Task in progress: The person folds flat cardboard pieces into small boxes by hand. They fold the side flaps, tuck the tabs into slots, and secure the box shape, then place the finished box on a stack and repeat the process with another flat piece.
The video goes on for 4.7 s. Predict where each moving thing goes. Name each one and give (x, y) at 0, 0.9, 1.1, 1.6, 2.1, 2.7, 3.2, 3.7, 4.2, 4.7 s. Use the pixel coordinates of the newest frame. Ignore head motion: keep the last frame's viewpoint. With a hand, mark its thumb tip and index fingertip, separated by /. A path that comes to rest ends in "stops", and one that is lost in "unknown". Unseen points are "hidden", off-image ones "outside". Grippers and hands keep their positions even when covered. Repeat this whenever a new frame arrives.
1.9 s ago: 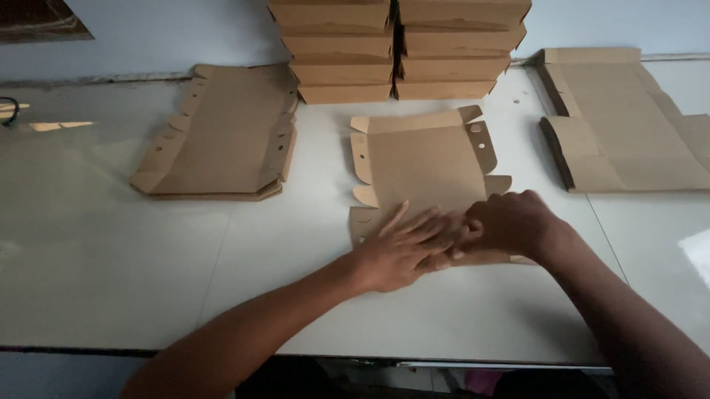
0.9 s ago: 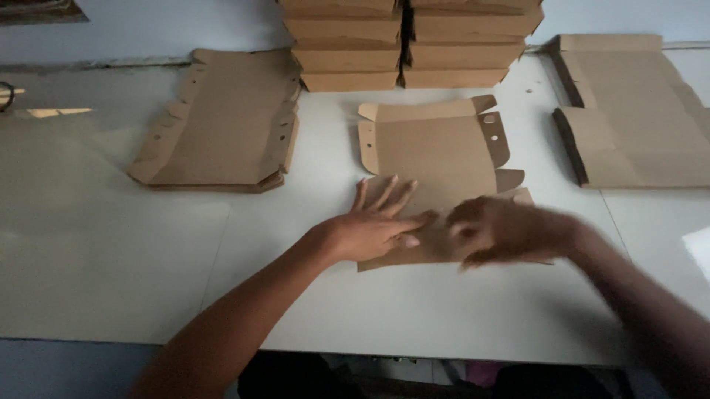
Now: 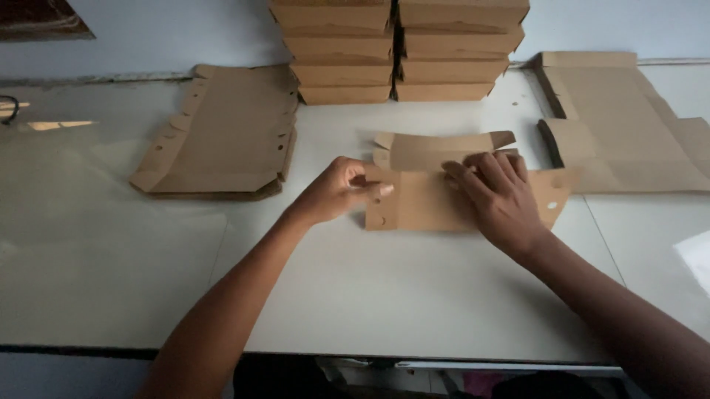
brown cardboard box blank: (446, 195) (441, 194) (440, 194) (442, 196) (445, 196) (430, 203) (424, 219) (435, 254) (446, 271) (448, 276)
left hand: (382, 194)/(383, 190) (420, 217)/(425, 185) (420, 226)/(416, 184) (425, 230)/(415, 185) (391, 171)/(393, 152) (383, 189)/(383, 164) (374, 171)/(361, 161) (374, 180)/(370, 158) (381, 191)/(399, 182) (400, 205)/(404, 185)
right hand: (452, 180)/(450, 170) (437, 223)/(431, 181) (463, 227)/(454, 182) (421, 226)/(414, 182) (462, 223)/(465, 171) (439, 272)/(426, 228) (454, 320)/(456, 330) (434, 223)/(421, 206) (426, 207)/(417, 178) (436, 213)/(424, 179)

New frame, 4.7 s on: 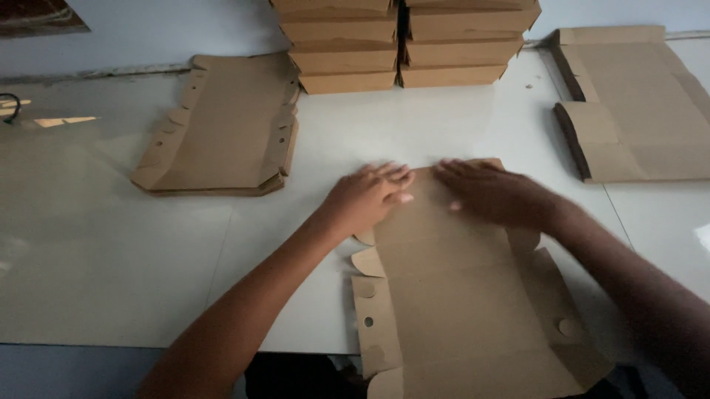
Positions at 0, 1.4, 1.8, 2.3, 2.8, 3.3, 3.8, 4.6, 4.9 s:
brown cardboard box blank: (457, 272) (436, 226) (428, 221) (428, 220) (428, 219) (428, 218) (428, 217) (429, 197) (428, 187)
left hand: (406, 198)/(410, 177) (389, 180)/(387, 177) (380, 219)/(400, 197) (413, 216)/(409, 168) (421, 217)/(409, 167) (431, 217)/(426, 172) (390, 230)/(386, 169) (368, 160)/(362, 114) (344, 142)/(347, 114)
right hand: (444, 205)/(431, 170) (488, 184)/(459, 165) (462, 224)/(432, 204) (428, 245)/(409, 193) (424, 219)/(425, 165) (431, 216)/(436, 163) (452, 223)/(451, 167) (501, 133)/(516, 139) (509, 128)/(526, 108)

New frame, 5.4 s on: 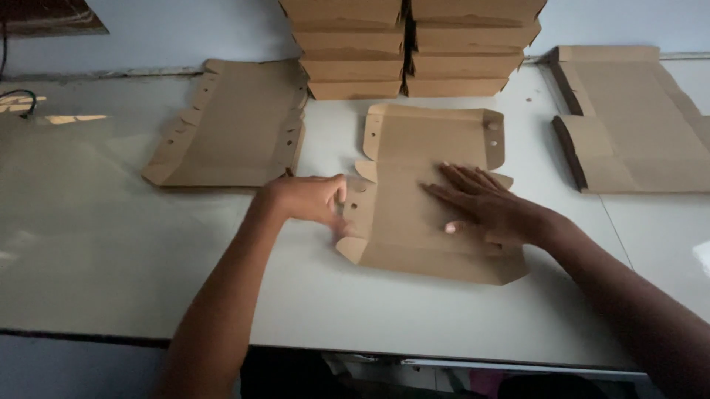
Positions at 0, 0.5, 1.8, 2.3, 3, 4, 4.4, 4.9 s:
brown cardboard box blank: (433, 191) (441, 188) (448, 193) (446, 191) (452, 190) stops
left hand: (350, 237)/(337, 203) (361, 248)/(355, 198) (395, 278)/(405, 276) (395, 259)/(406, 209) (398, 206)/(403, 190) (407, 201)/(417, 186) (397, 182)/(377, 140) (396, 195)/(407, 174)
right hand: (434, 230)/(422, 184) (447, 225)/(432, 180) (465, 230)/(446, 188) (410, 291)/(386, 275) (413, 291)/(403, 294) (417, 292)/(377, 272) (420, 295)/(388, 276) (413, 289)/(386, 278)

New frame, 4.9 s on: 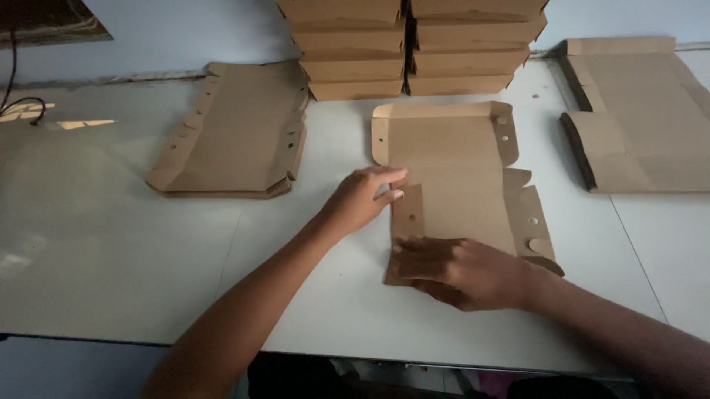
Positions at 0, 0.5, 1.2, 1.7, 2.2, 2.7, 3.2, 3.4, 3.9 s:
brown cardboard box blank: (455, 191) (458, 195) (448, 202) (441, 207) stops
left hand: (398, 193)/(409, 171) (419, 225)/(412, 177) (363, 164)/(367, 142) (360, 164)/(354, 131) (344, 173)/(357, 139) (364, 158)/(361, 115) (379, 167)/(380, 138) (379, 174)/(380, 151) (383, 185)/(377, 147)
right hand: (414, 288)/(387, 278) (415, 297)/(395, 286) (418, 258)/(400, 241) (415, 278)/(395, 255) (418, 281)/(396, 258) (412, 283)/(392, 260) stops

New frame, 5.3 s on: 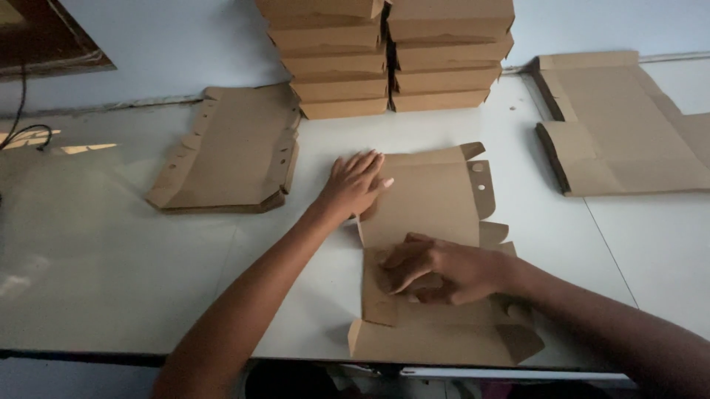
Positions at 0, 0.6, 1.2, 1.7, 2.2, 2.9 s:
brown cardboard box blank: (430, 246) (443, 246) (443, 254) stops
left hand: (392, 181)/(384, 155) (396, 178)/(388, 152) (419, 197)/(423, 169) (457, 190)/(458, 171) (445, 180)/(452, 161) (448, 178)/(451, 164)
right hand: (404, 301)/(388, 298) (488, 167)/(493, 143) (459, 183)/(451, 159) (468, 171)/(464, 157) (465, 171)/(458, 166) (467, 194)/(459, 188)

